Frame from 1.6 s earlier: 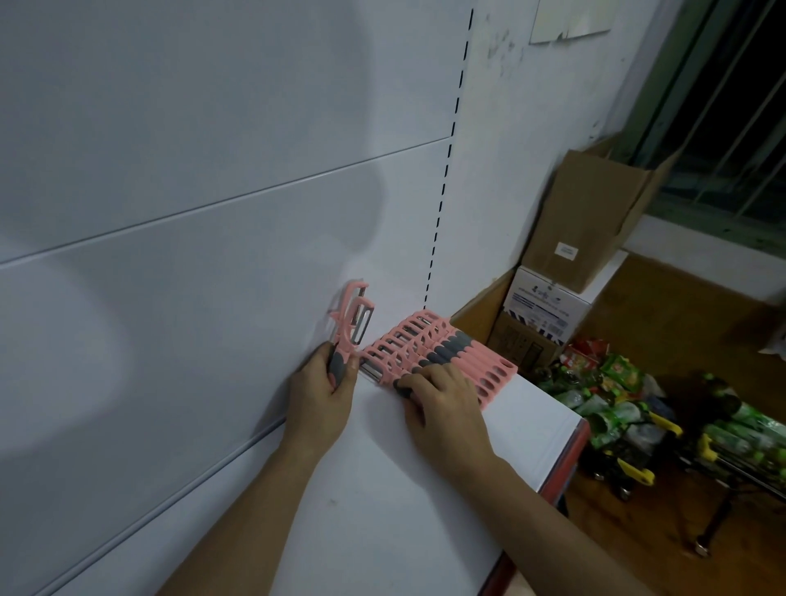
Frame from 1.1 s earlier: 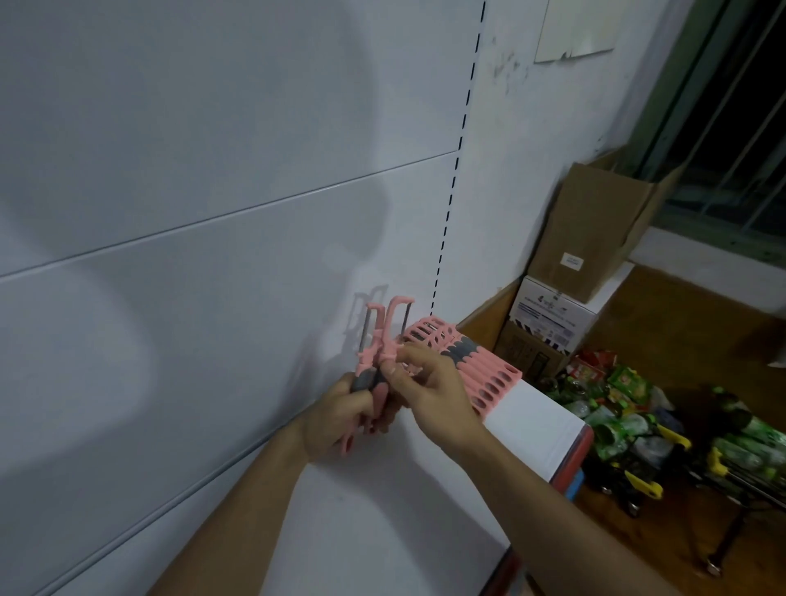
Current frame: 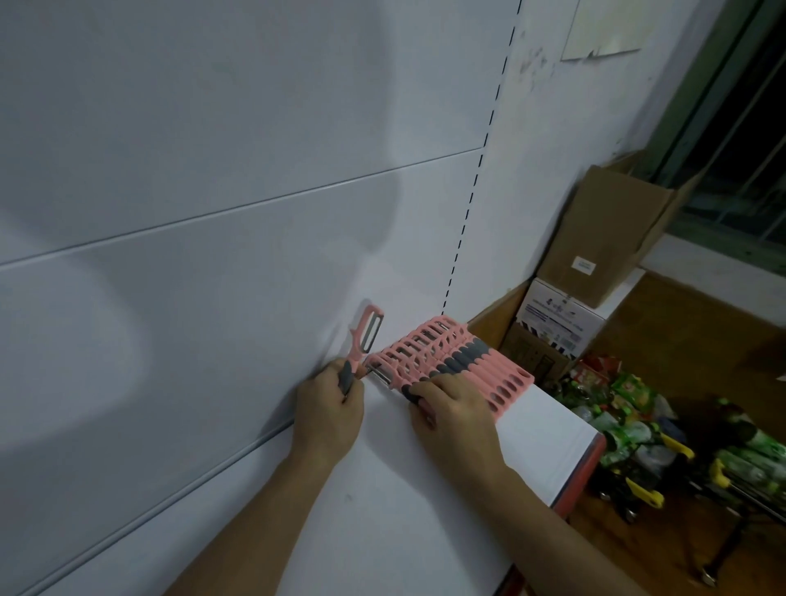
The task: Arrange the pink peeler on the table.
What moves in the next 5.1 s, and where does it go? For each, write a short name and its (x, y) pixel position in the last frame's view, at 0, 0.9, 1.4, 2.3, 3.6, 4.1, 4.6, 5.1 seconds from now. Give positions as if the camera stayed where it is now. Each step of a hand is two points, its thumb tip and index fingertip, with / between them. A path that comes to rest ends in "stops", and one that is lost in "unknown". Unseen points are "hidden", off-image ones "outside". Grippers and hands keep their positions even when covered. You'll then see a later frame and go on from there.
pink peeler: (349, 371) (393, 386) (454, 359) (343, 431) (360, 442) (358, 439) (403, 398) (408, 405)
left hand: (347, 379)/(355, 383) (405, 395)/(422, 391) (359, 405)/(367, 399) (346, 371)/(344, 398) (362, 376)/(381, 391) (362, 374)/(380, 390) (343, 371)/(355, 372) (355, 398)/(362, 386)
right hand: (415, 403)/(410, 386) (393, 385)/(390, 377) (444, 359)/(434, 345) (401, 408)/(396, 396) (411, 396)/(406, 382) (407, 397)/(407, 385) (412, 422)/(408, 400) (415, 418)/(412, 406)

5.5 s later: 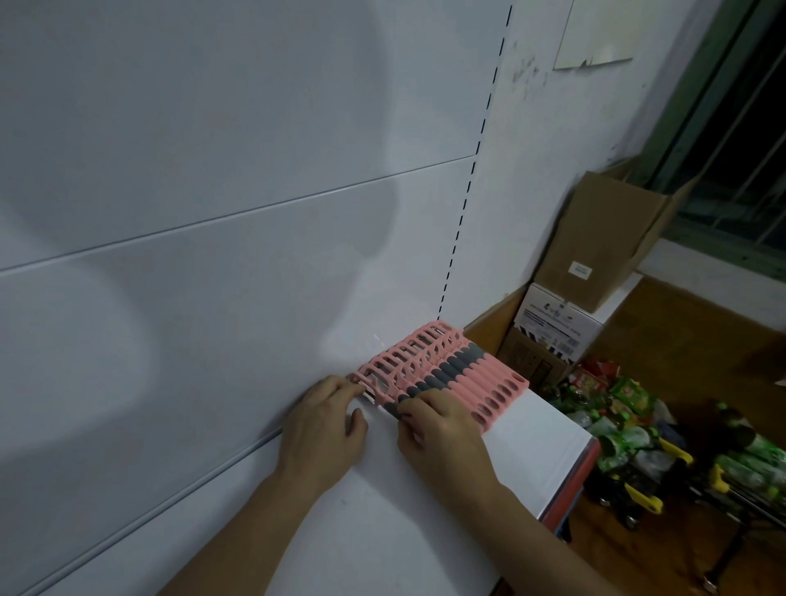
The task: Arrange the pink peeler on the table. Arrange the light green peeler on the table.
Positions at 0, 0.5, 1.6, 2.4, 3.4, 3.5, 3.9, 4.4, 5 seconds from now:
left hand: (355, 412)/(361, 388) (357, 418)/(363, 393) (275, 470)/(276, 463) unknown
right hand: (406, 421)/(396, 409) (405, 417)/(401, 406) (383, 452)/(385, 410) unknown

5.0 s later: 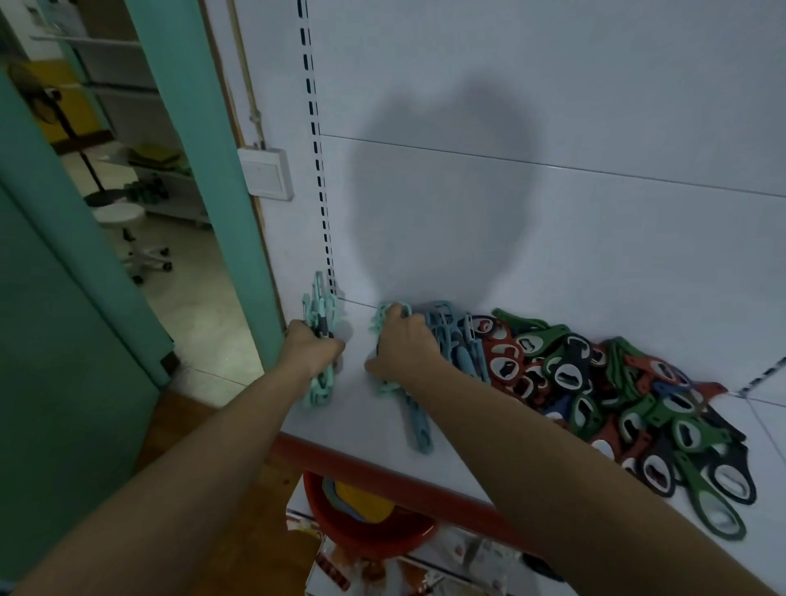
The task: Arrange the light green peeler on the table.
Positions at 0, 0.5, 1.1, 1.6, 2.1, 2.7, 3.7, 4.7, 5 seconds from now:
bunch of light green peelers: (321, 338) (316, 342) (316, 343) (313, 343) (288, 341) (514, 323) outside outside outside
bunch of light green peelers: (389, 347) (376, 339) (410, 327) (371, 335) (386, 316) (643, 299) outside outside outside
left hand: (335, 354)/(324, 340) (330, 359)/(329, 347) (328, 360)/(327, 350) (328, 360)/(326, 352) (307, 350)/(306, 341) (558, 328)/(564, 332) outside outside outside
right hand: (373, 359)/(402, 310) (371, 350)/(389, 314) (405, 334)/(409, 333) (372, 349)/(375, 351) (371, 310)/(387, 312) (679, 331)/(684, 307) outside outside outside

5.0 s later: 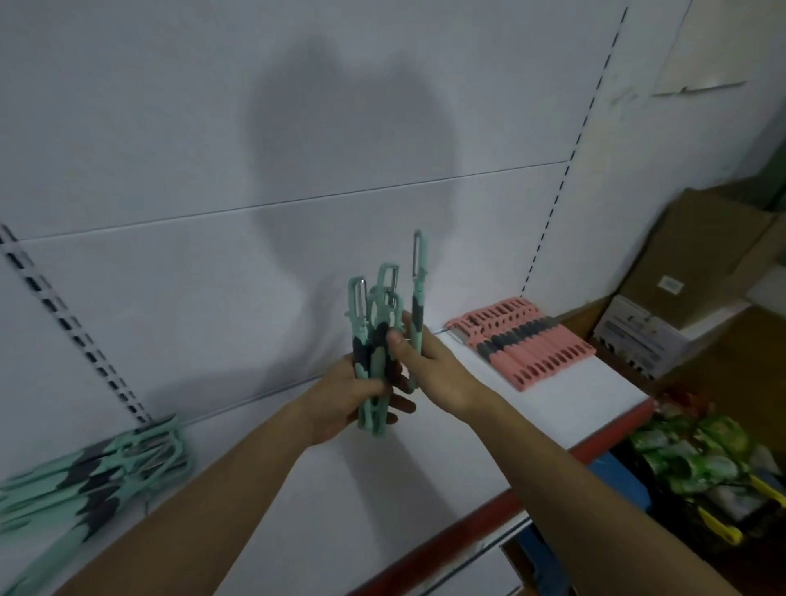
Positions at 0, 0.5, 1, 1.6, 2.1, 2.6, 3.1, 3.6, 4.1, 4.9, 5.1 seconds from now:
bunch of light green peelers: (373, 350) (404, 325) (410, 326) (412, 328) (425, 323) (410, 321) (412, 315) (418, 317) (423, 327) (404, 312) (407, 309)
light green peeler: (418, 310) (463, 316) (457, 333) (471, 342) (475, 341) (465, 326) (465, 326) (465, 326) (465, 326) hidden hidden
light green peeler: hidden hidden hidden hidden hidden (461, 318) (475, 331) (465, 351) (468, 351) (458, 341) (458, 341)
left hand: (393, 388)/(406, 371) (422, 338)/(420, 329) (424, 339)/(421, 330) (426, 343)/(422, 338) (440, 340)/(437, 325) (434, 325)/(432, 321) (422, 325)/(424, 323) (428, 327)/(427, 322) (429, 339)/(432, 331) (419, 314)/(417, 334) (420, 319)/(422, 314)
right hand: (388, 331)/(377, 324) (478, 336)/(469, 335) (468, 352)/(474, 345) (479, 353)/(486, 347) (478, 354)/(488, 346) (456, 321)/(452, 318) (477, 344)/(480, 326) (470, 360)/(465, 352) (475, 361)/(472, 352) (478, 320)/(466, 321) (477, 335)/(474, 320)

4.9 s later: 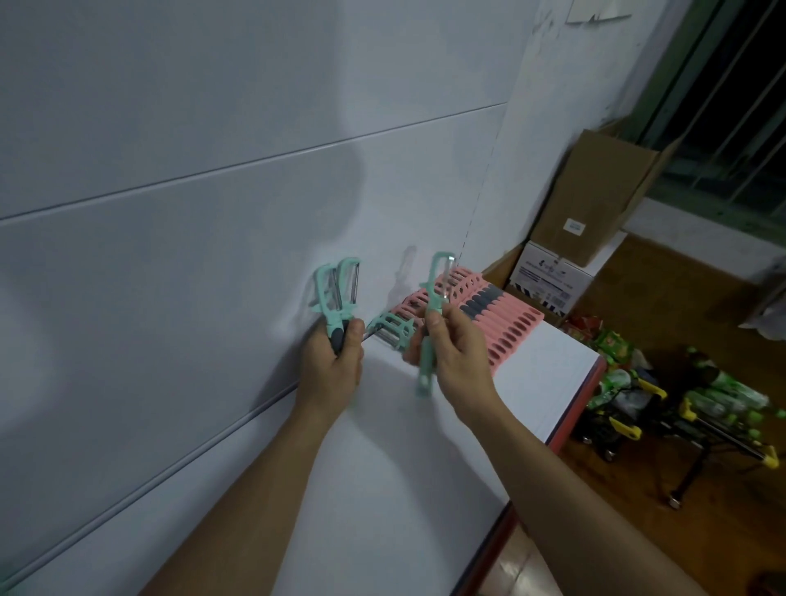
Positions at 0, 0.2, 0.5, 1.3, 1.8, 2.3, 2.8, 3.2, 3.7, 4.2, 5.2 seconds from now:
bunch of light green peelers: (336, 320) (340, 314) (343, 317) (346, 318) (353, 321) hidden hidden hidden hidden hidden hidden
light green peeler: (432, 322) (430, 323) (419, 346) (412, 354) (417, 349) (411, 356) hidden hidden hidden hidden hidden
light green peeler: hidden hidden hidden hidden hidden (421, 319) (416, 353) (406, 358) (406, 362) (425, 365) (425, 365)
light green peeler: hidden hidden hidden hidden hidden (333, 332) (342, 334) (348, 338) (349, 339) (371, 334) (392, 365)
left hand: (358, 320)/(357, 343) (359, 324)/(360, 318) (356, 329)/(366, 321) (361, 342)/(371, 334) (363, 352)/(377, 353) (344, 348)/(364, 344) (344, 344)/(354, 349) (348, 341)/(349, 350) (349, 344)/(353, 349) (376, 350)/(382, 336) (330, 377)/(343, 366)
right hand: (432, 315)/(417, 319) (431, 331)/(423, 311) (425, 359)/(423, 343) (419, 362)/(416, 354) (401, 349)/(406, 336) (421, 322)/(409, 322) (419, 367)/(415, 338) (409, 365)/(405, 356) (407, 370)/(401, 358) (366, 336)/(365, 341) (408, 378)/(400, 367)

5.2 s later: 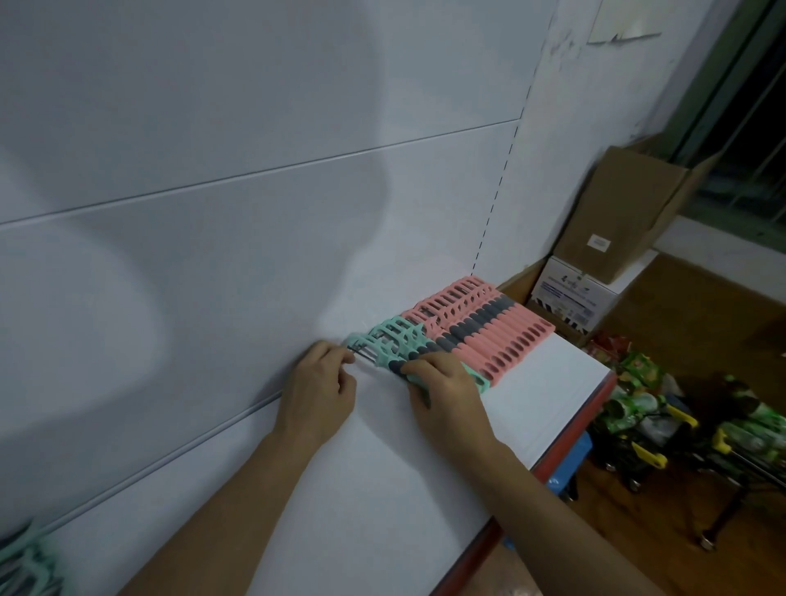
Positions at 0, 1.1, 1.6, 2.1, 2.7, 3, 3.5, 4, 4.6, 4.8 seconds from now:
bunch of light green peelers: (25, 565) (25, 565) outside outside (193, 417) (290, 406) (323, 348) (313, 342) (324, 344) (331, 346)
light green peeler: hidden hidden hidden hidden (301, 402) (372, 359) (385, 372) (388, 379) stops
left hand: (338, 373)/(351, 363) (338, 402)/(342, 377) outside/(0, 536) outside (250, 411)/(237, 405) (326, 408)/(315, 397) (347, 360)/(338, 343) (336, 353)/(333, 334) (345, 354)/(346, 338) (350, 359)/(348, 338)
right hand: (411, 379)/(405, 367) (407, 379)/(397, 369) (186, 521)/(174, 487) outside/(100, 577) (297, 400)/(293, 405) (378, 372)/(374, 376) (394, 385)/(389, 367) (401, 392)/(390, 374) (395, 388)/(393, 377) (393, 389)/(391, 378)

